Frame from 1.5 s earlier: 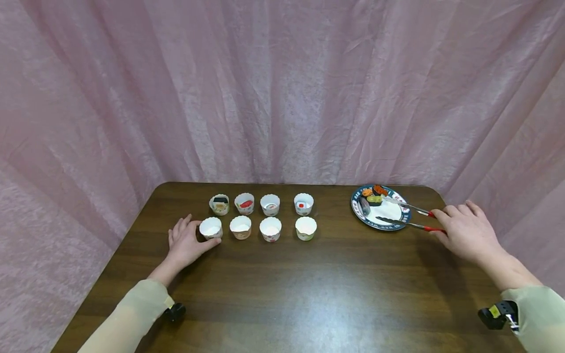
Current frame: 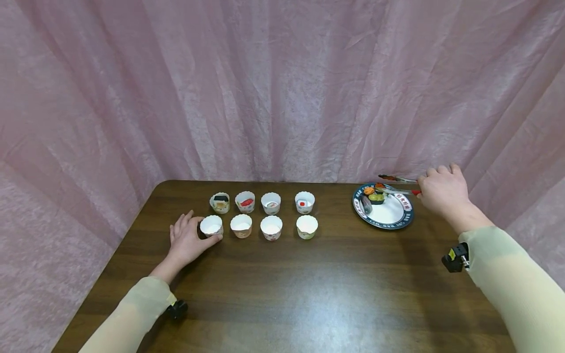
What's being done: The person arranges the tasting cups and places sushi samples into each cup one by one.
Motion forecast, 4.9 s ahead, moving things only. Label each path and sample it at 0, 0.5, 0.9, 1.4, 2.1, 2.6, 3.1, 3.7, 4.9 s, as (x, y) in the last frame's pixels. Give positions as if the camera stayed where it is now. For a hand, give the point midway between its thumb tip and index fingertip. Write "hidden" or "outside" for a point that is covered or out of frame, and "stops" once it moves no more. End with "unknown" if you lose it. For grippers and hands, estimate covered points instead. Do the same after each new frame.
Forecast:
metal tongs with red handles: (418, 187) (417, 186) (418, 184) (418, 185) (415, 186) (415, 186) (427, 188) (432, 192) (403, 178)
red-orange roe gunkan sushi: (381, 187) (381, 187) (381, 187) (381, 187) (382, 186) (381, 186) (393, 188) (395, 190) (360, 179)
right hand: (416, 190) (415, 189) (416, 187) (419, 186) (417, 188) (417, 187) (431, 188) (436, 192) (409, 179)

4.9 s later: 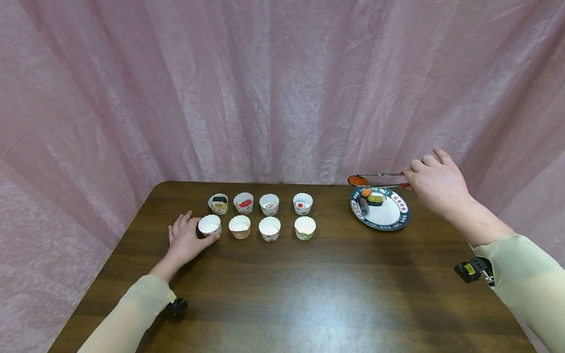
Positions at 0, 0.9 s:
metal tongs with red handles: (399, 179) (329, 183)
red-orange roe gunkan sushi: (358, 180) (290, 191)
right hand: (405, 180) (333, 180)

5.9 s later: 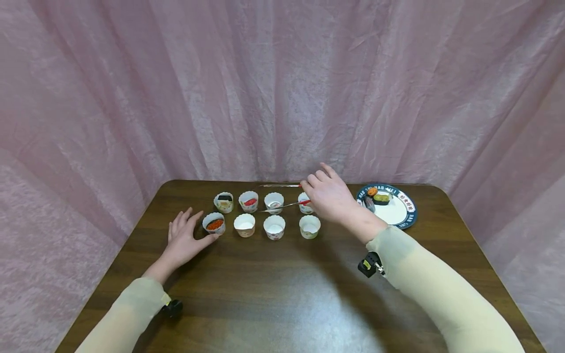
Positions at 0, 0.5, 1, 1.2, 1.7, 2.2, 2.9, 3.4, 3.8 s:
metal tongs with red handles: (301, 194) (325, 196) (354, 196) (361, 195) (384, 198) (407, 202) (422, 199) (430, 199) (424, 194)
left hand: (208, 223) (215, 220) (225, 222) (228, 223) (238, 224) (241, 224) stops
right hand: (304, 191) (325, 195) (354, 195) (363, 193) (384, 198) (409, 200) (427, 201) (432, 199) (428, 191)

